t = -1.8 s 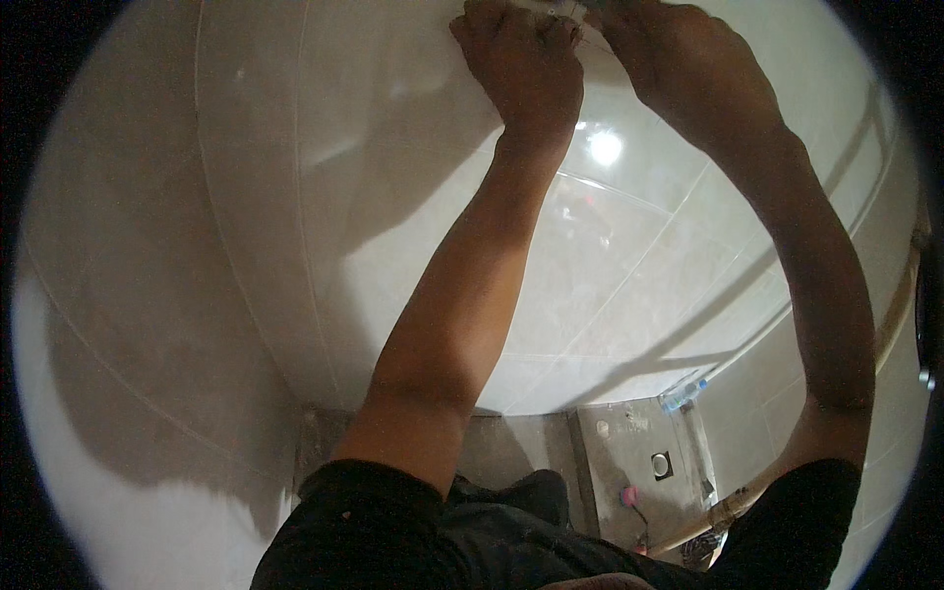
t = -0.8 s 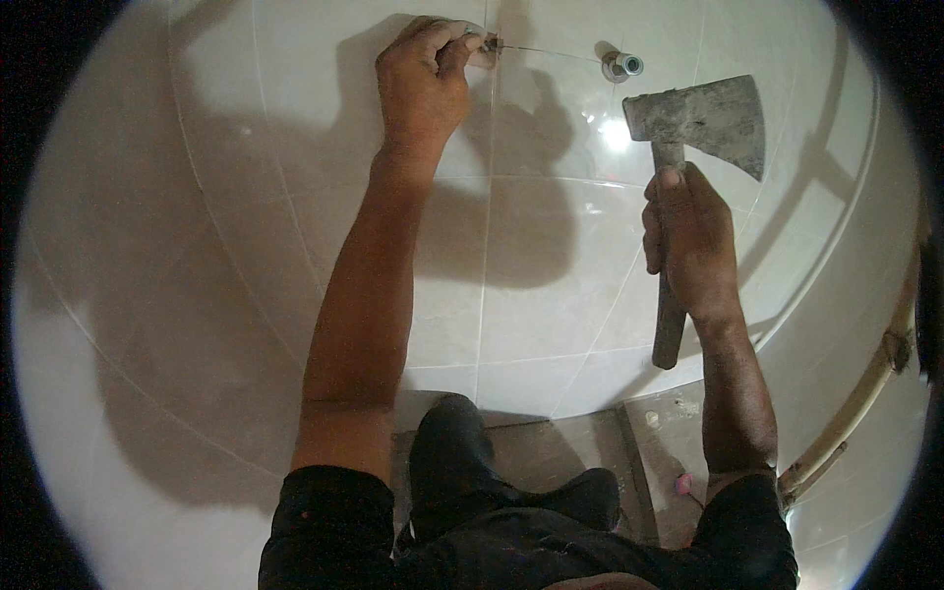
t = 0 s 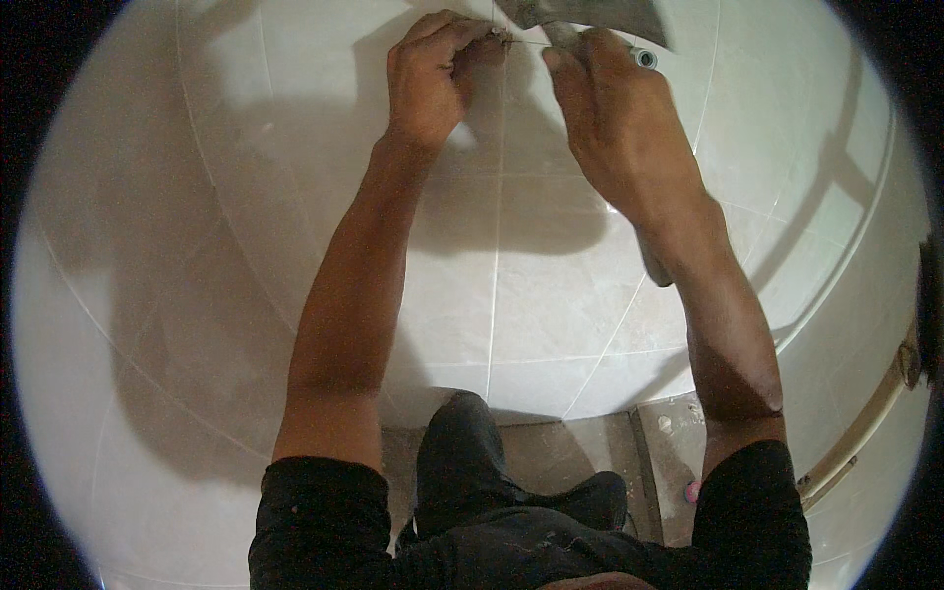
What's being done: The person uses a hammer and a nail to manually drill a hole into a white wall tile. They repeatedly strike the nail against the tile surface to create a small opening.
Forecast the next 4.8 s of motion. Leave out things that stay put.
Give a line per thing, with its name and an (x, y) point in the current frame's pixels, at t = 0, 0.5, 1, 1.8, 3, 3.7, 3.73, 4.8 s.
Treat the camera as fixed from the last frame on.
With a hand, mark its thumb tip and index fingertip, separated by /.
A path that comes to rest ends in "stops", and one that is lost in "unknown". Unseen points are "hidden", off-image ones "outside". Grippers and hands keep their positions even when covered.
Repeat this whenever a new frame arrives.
hatchet with wooden handle: (572, 32) (592, 24) (616, 59) (605, 65) (626, 97) (619, 81) (630, 97) (677, 46)
small metal nail: (497, 32) hidden hidden (490, 30) (493, 32) (521, 32) (519, 32) hidden
left hand: (485, 44)/(494, 24) (481, 59)/(493, 35) (498, 41)/(519, 26) (465, 40)/(481, 20) (470, 44)/(488, 24) (490, 53)/(517, 30) (491, 54)/(517, 30) (494, 7)/outside
right hand: (553, 61)/(572, 63) (563, 68)/(576, 69) (581, 85)/(597, 99) (566, 93)/(589, 111) (586, 120)/(597, 139) (567, 109)/(584, 117) (562, 106)/(579, 114) (632, 52)/(635, 81)

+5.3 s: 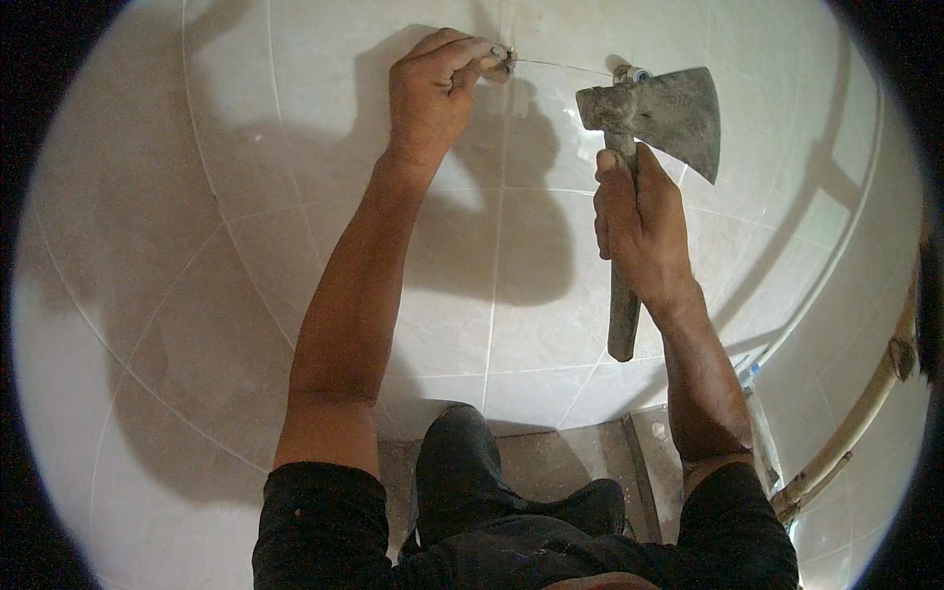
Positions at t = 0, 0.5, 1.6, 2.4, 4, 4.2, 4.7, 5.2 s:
hatchet with wooden handle: (631, 136) (563, 71) (588, 84) (647, 79) (577, 98) (644, 255) (600, 485) (561, 493)
small metal nail: (499, 53) hidden (498, 54) (478, 37) (491, 72) hidden hidden hidden
left hand: (480, 57)/(489, 43) (480, 71)/(498, 50) (475, 65)/(486, 48) (473, 49)/(480, 33) (491, 79)/(494, 66) (454, 88)/(468, 76) (469, 428)/(469, 421) (413, 392)/(416, 380)
right hand: (602, 160)/(606, 180) (538, 102)/(556, 118) (565, 111)/(576, 126) (615, 93)/(610, 106) (556, 127)/(567, 131) (608, 274)/(604, 284) (589, 502)/(593, 498) (562, 512)/(571, 508)

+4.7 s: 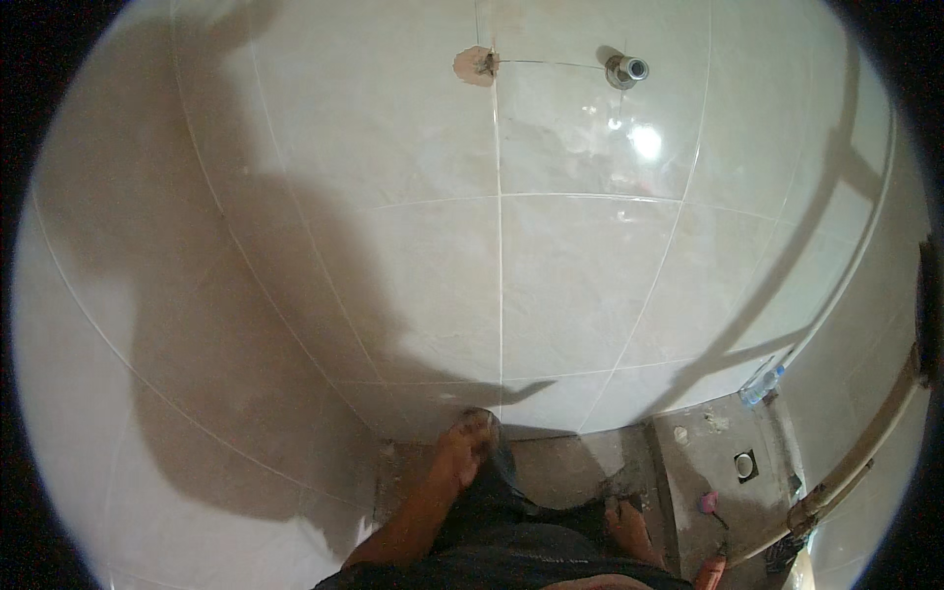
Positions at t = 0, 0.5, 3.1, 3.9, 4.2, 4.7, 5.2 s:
hatchet with wooden handle: (619, 494) (579, 502) outside (577, 545) (590, 492) (553, 259) (565, 158)
left hand: (484, 432)/(485, 425) (425, 394)/(428, 381) unknown
right hand: (607, 513)/(611, 508) (578, 522)/(588, 518) outside (543, 573)/(553, 572) (563, 517)/(570, 513) (530, 298)/(521, 306) (538, 188)/(521, 196)

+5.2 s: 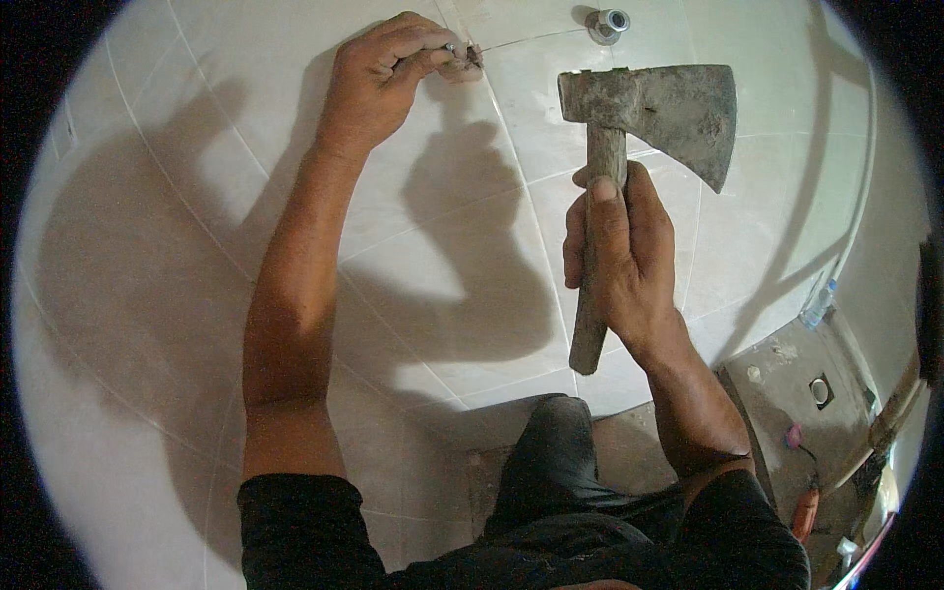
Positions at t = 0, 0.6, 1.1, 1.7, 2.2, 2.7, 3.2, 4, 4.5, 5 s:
hatchet with wooden handle: (619, 136) (541, 69) (555, 69) (577, 59) (544, 44) (555, 53) (610, 98) (545, 45) (621, 54) (649, 130)
small metal nail: (451, 52) (467, 53) (465, 56) (471, 49) (473, 42) (482, 45) (487, 30) (482, 41) (486, 47) (458, 21)
left hand: (440, 51)/(449, 42) (435, 56)/(455, 39) (439, 60)/(454, 43) (450, 51)/(463, 36) (449, 34)/(465, 23) (456, 40)/(471, 30) (472, 32)/(477, 28) (455, 38)/(473, 38) (468, 45)/(477, 38) (447, 24)/(452, 22)
right hand: (605, 177)/(581, 187) (528, 116)/(546, 112) (536, 116)/(553, 110) (532, 108)/(556, 106) (539, 91)/(561, 92) (549, 96)/(573, 106) (580, 140)/(595, 161) (539, 81)/(564, 98) (542, 95)/(566, 104) (616, 159)/(609, 180)

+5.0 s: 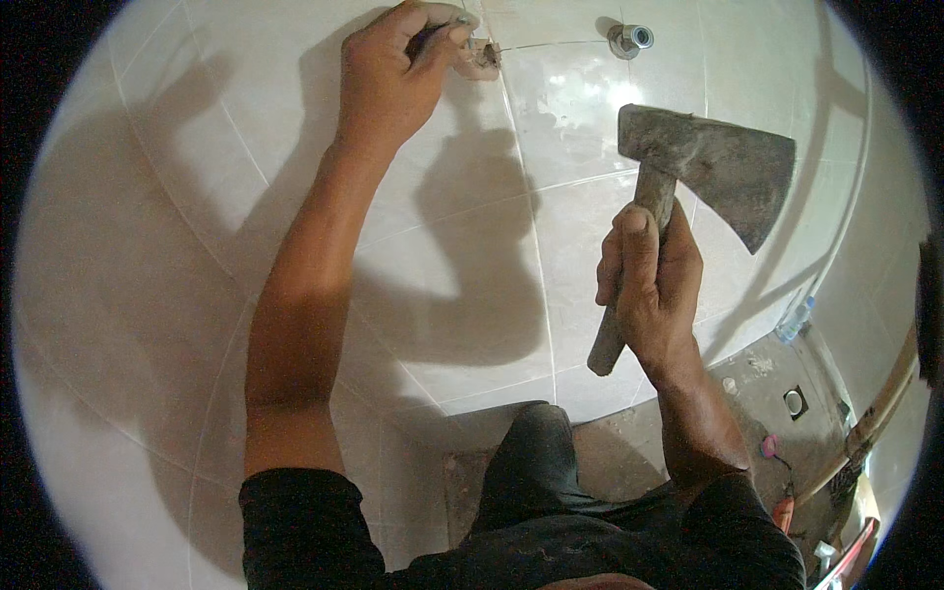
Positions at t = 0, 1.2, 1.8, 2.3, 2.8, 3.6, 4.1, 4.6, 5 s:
hatchet with wooden handle: (671, 174) (555, 95) (614, 108) (630, 262) (617, 260) (629, 138) (645, 78) (663, 60) (635, 109)
small metal nail: (466, 24) hidden hidden (441, 22) (478, 12) (486, 47) (498, 23) outside (497, 23)
left hand: (453, 27)/(459, 24) (475, 48)/(482, 45) (469, 59)/(492, 53) (434, 29)/(441, 22) (456, 14)/(473, 0) (460, 54)/(483, 33) (468, 34)/(492, 16) outside (474, 27)/(489, 8)
right hand: (635, 204)/(620, 221) (533, 145)/(533, 158) (565, 155)/(564, 170) (616, 287)/(593, 303) (603, 287)/(585, 305) (597, 174)/(610, 160) (580, 99)/(594, 93) (638, 91)/(622, 114) (615, 135)/(590, 157)

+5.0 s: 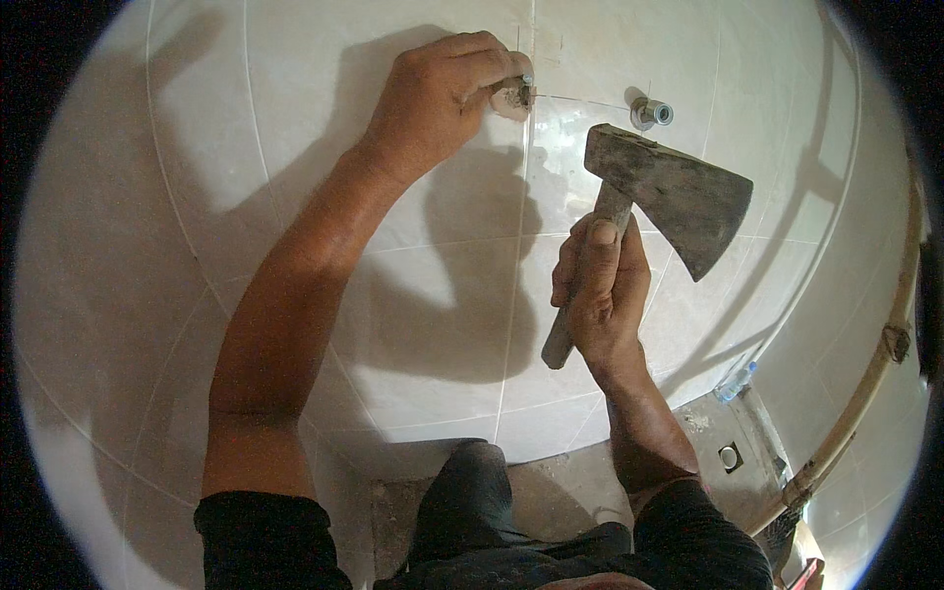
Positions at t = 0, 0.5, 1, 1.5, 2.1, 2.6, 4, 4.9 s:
hatchet with wooden handle: (634, 199) (583, 151) (610, 206) (600, 215) (604, 162) (563, 126) (593, 175) (578, 141)
small metal nail: (524, 80) (521, 98) (507, 83) (515, 82) (517, 87) hidden (508, 94) (512, 82)
left hand: (499, 78)/(521, 62) (485, 96)/(516, 81) (490, 72)/(504, 69) (497, 67)/(518, 68) (507, 77)/(520, 71) (484, 88)/(512, 79) (491, 86)/(498, 88) (483, 81)/(496, 81)
right hand: (611, 223)/(578, 234) (553, 191)/(546, 205) (583, 231)/(549, 243) (583, 236)/(542, 241) (563, 198)/(555, 211) (533, 182)/(545, 188) (572, 208)/(547, 223) (555, 181)/(557, 196)

